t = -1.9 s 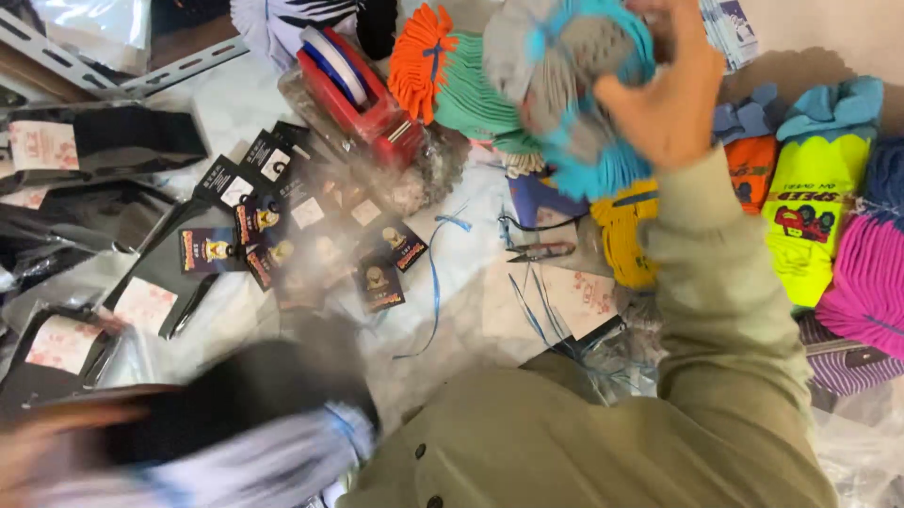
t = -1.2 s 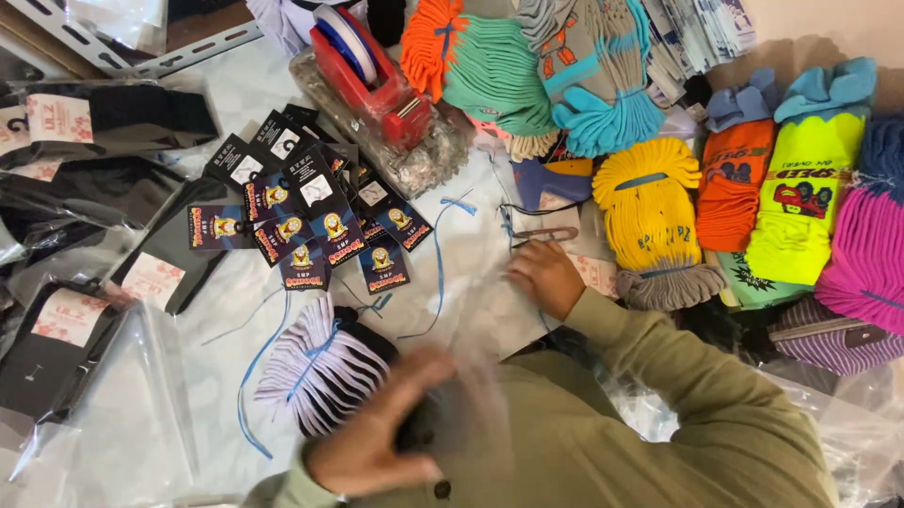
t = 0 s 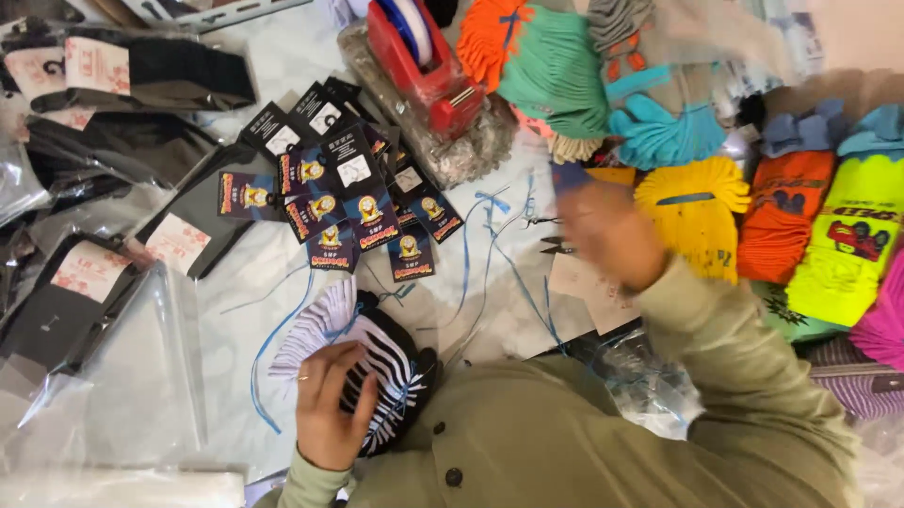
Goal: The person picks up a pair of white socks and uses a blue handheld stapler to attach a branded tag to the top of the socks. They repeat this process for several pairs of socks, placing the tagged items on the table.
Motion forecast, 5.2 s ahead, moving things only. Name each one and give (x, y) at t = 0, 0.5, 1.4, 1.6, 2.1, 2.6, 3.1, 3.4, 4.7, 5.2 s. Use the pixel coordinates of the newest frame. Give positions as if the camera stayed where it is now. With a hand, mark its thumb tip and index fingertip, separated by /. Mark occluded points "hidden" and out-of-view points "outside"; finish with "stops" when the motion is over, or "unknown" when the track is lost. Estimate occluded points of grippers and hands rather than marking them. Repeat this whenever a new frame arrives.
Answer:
stack of white socks with black soles: (353, 364) (303, 422) (303, 422) (303, 422) (339, 400) (298, 400) (277, 413) (269, 423) (273, 393) (216, 430)
clear plastic wrapper: hidden hidden (410, 268) (687, 101) (756, 62) hidden hidden hidden hidden hidden
red-handled thread snips: (562, 246) (555, 223) (514, 265) (765, 130) (810, 37) (548, 212) (435, 280) (467, 288) stops
left hand: (375, 372)/(368, 349) (483, 361)/(458, 297) (433, 310)/(397, 255) (389, 339)/(366, 299) (331, 352)/(333, 336) (308, 363)/(292, 356) (331, 355)/(311, 332) (348, 362)/(306, 326) (161, 458)/(144, 481) (362, 394)/(387, 349)
right hand: (590, 206)/(577, 201) (563, 249)/(546, 231) (474, 287)/(485, 242) (688, 125)/(693, 133) (754, 44)/(766, 37) (530, 227)/(512, 192) (405, 301)/(393, 287) (326, 341)/(328, 338) (366, 359)/(370, 322) (375, 417)/(378, 403)

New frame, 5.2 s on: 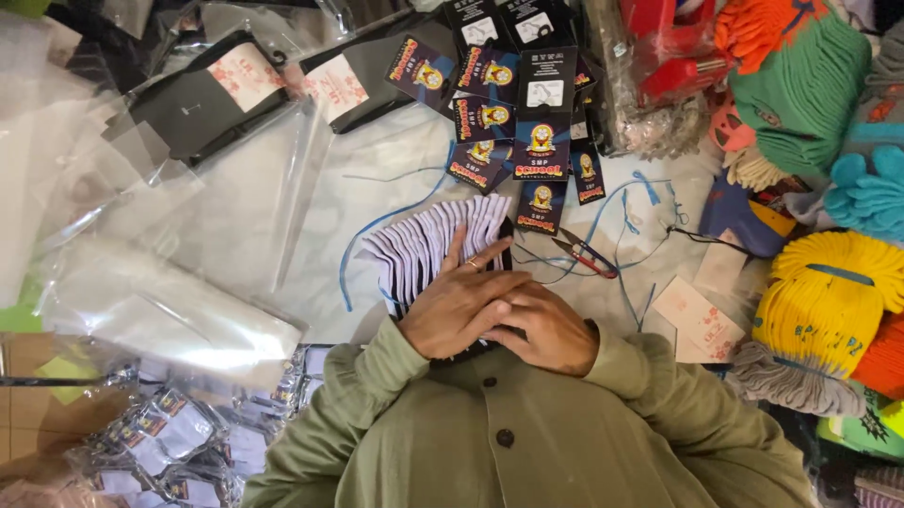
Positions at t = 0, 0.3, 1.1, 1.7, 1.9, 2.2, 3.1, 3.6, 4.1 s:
stack of white socks with black soles: (431, 268) (424, 274) (435, 281) (443, 275) (443, 292) (468, 298) (467, 302) (464, 300) (447, 275)
left hand: (509, 303)/(532, 274) (488, 292)/(521, 260) (489, 288)/(503, 301) (384, 308)/(377, 273) (435, 323)/(411, 269) (458, 305)/(411, 255) (423, 377)/(422, 363) (465, 378)/(454, 357) (479, 350)/(492, 310)
right hand: (479, 331)/(484, 320) (486, 327)/(486, 316) (623, 387)/(637, 386) (478, 298)/(490, 254) (473, 289)/(460, 256) (509, 300)/(492, 268) (459, 325)/(438, 304) (444, 342)/(419, 304) (492, 318)/(488, 304)

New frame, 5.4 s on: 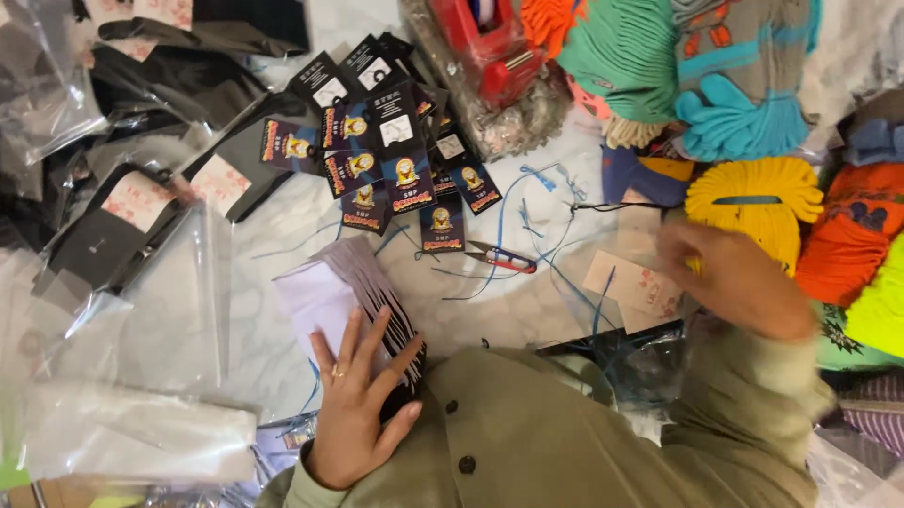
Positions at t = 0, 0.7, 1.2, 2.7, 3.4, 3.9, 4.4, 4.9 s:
stack of white socks with black soles: (353, 317) (357, 341) (359, 343) (376, 368) stops
blue tagging gun: (644, 176) (609, 224) (394, 164) (417, 292) (403, 339) (424, 351) (413, 317) (414, 334)
pair of white socks: hidden (348, 329) (352, 333) (327, 349) (306, 336) (296, 326) (321, 338) (311, 336)
dark branded sock tag: hidden hidden (402, 117) (350, 297) (306, 272) (289, 270) (351, 264) (343, 269)
left hand: (416, 396)/(415, 343) (357, 345)/(322, 334) (359, 346)/(320, 325) (315, 347)/(304, 321) (289, 330)/(287, 369) (276, 322)/(272, 327) (348, 342)/(317, 314) (377, 349)/(348, 299)
right hand: (663, 261)/(652, 227) (593, 240)/(586, 205) (413, 195)/(399, 136) (365, 322)/(381, 249) (368, 345)/(378, 321) (385, 354)/(390, 328) (382, 323)/(405, 320) (373, 374)/(391, 322)

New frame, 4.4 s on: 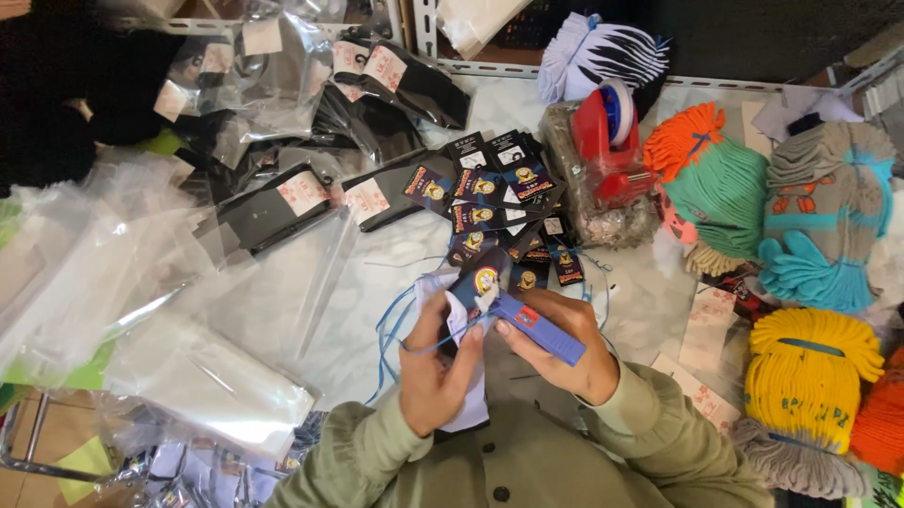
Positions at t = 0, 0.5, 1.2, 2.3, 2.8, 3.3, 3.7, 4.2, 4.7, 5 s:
blue tagging gun: (534, 326) (545, 331) (526, 315) (511, 201) (620, 264) (548, 291) (540, 316) (496, 323) (516, 328) (506, 331)
pair of white socks: (452, 322) (464, 313) (464, 332) (366, 328) stops
pair of white socks: hidden hidden hidden (466, 306) (487, 336) (488, 329) (446, 312) (437, 303) (433, 311) (443, 308)
dark branded sock tag: (477, 279) (478, 279) (462, 293) (364, 287) stops
dark branded sock tag: hidden hidden hidden (488, 220) (558, 280) (504, 317) (449, 275) (448, 273) (438, 282) (443, 279)
left hand: (478, 329)/(461, 300) (503, 339)/(497, 293) (479, 326)/(487, 306) (454, 352)/(441, 339) (474, 336)/(464, 303) (483, 349)/(476, 306) (435, 302)/(427, 285) (439, 316)/(427, 288) (458, 331)/(463, 302) (476, 337)/(461, 305)
right hand: (504, 325)/(519, 330) (511, 349)/(515, 325) (507, 313)/(496, 335) (503, 220)/(508, 205) (559, 261)/(555, 242) (497, 314)/(514, 268) (491, 307)/(516, 284) (463, 321)/(483, 317) (485, 332)/(491, 345) (496, 312)/(486, 359)

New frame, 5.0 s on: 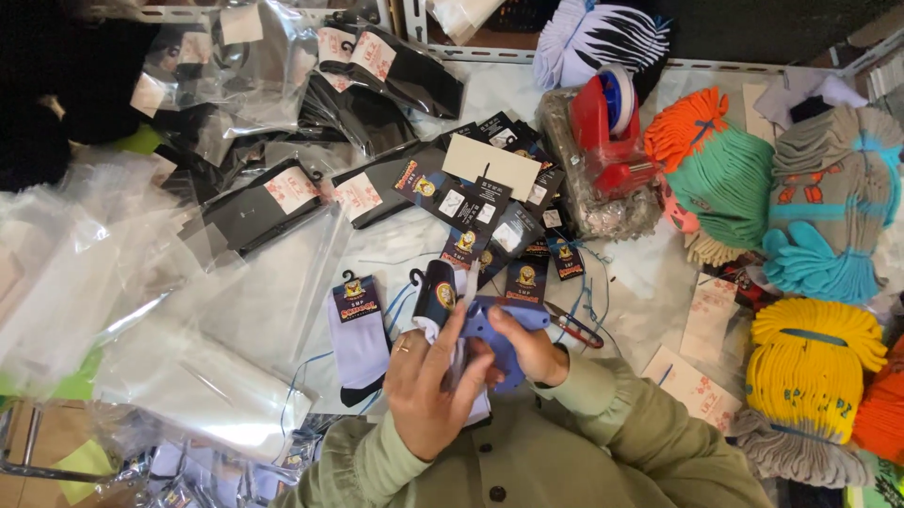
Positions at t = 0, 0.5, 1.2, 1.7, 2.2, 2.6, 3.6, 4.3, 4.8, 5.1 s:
blue tagging gun: (504, 332) (584, 256) (583, 216) (553, 330) (559, 309) (512, 340) (502, 343) (507, 322) (582, 237) (514, 201)
pair of white socks: hidden (453, 346) (450, 335) (461, 347) (479, 340) (430, 320) (437, 319) (440, 328) (345, 337) (391, 339)
dark branded sock tag: (438, 294) (362, 296) (373, 303) stops
dark branded sock tag: hidden hidden (532, 251) (500, 316) (501, 325) (425, 283) (447, 284) (447, 296) (323, 288) (400, 294)
left hand: (474, 344)/(458, 311) (343, 309)/(314, 285) (455, 338)/(440, 319) (481, 347)/(464, 314) (477, 352)/(455, 311) (425, 308)/(417, 308) (465, 328)/(453, 294) (461, 335)/(458, 306) (315, 310)/(264, 275) (444, 330)/(418, 320)
right hand: (494, 313)/(484, 360) (547, 267)/(552, 263) (551, 230)/(562, 220) (526, 306)/(499, 283) (501, 334)/(524, 290) (479, 343)/(496, 330) (471, 342)/(480, 330) (485, 318)/(483, 353) (542, 246)/(542, 248) (518, 222)/(527, 187)

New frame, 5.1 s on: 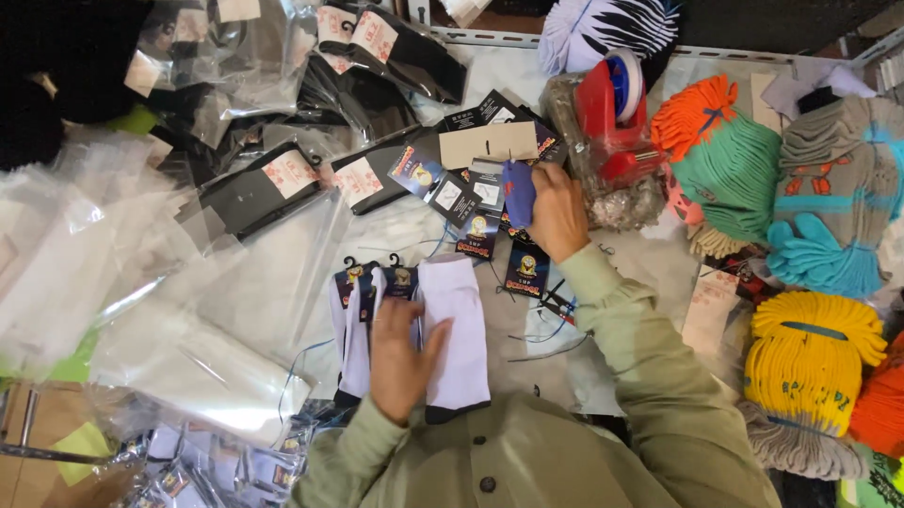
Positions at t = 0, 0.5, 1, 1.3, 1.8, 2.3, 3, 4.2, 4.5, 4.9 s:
blue tagging gun: (518, 193) (605, 199) (624, 226) (551, 305) (567, 296) (532, 336) (520, 335) (554, 328) (685, 271) (524, 264)
pair of white socks: (455, 334) (460, 329) (466, 322) (478, 341) (491, 346) (453, 317) (456, 332) (471, 331) (391, 329) (402, 333)
dark branded sock tag: (523, 212) (567, 234) (562, 250) (502, 299) (506, 322) (443, 283) (461, 297) (467, 298) (382, 291) (402, 289)
left hand: (445, 323)/(420, 313) (455, 332)/(452, 316) (463, 335)/(450, 323) (486, 336)/(480, 297) (488, 340)/(462, 298) (445, 306)/(438, 298) (453, 324)/(447, 302) (466, 332)/(459, 298) (380, 305)/(348, 265) (439, 326)/(415, 310)
right hand: (522, 215)/(532, 180) (567, 212)/(569, 202) (568, 236)/(573, 220) (510, 300)/(526, 287) (508, 320)/(518, 290) (495, 337)/(518, 329) (485, 330)/(504, 331) (527, 354)/(541, 342) (627, 278)/(621, 290) (545, 275)/(536, 245)

